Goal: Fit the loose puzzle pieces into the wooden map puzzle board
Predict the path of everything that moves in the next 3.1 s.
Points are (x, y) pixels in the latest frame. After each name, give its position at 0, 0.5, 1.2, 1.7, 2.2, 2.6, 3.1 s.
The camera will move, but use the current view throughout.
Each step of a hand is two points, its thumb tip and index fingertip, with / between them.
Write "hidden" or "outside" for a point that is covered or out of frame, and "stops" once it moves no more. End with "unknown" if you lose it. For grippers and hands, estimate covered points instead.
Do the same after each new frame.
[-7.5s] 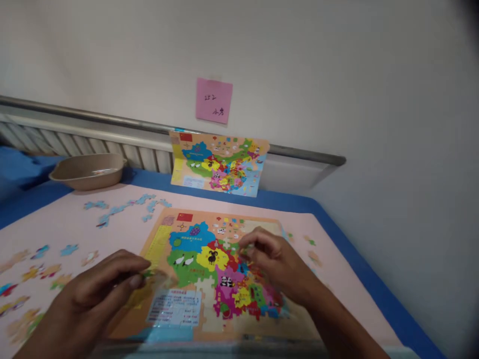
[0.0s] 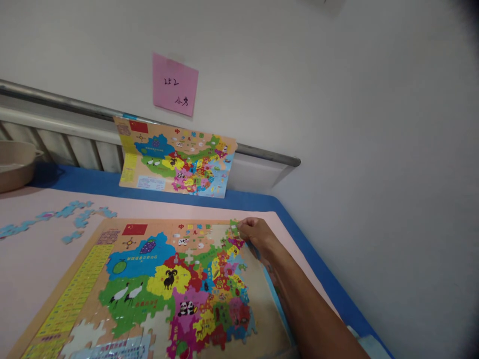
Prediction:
green and white puzzle piece: (234, 228) (233, 227) (197, 239) (193, 240) (187, 257) (183, 250) (185, 245)
right hand: (239, 227)/(240, 230) (238, 225)/(238, 228) (202, 240)/(203, 250) (197, 248)/(188, 255) (198, 248)/(196, 252) (195, 253)/(194, 255) (197, 255)/(196, 256)

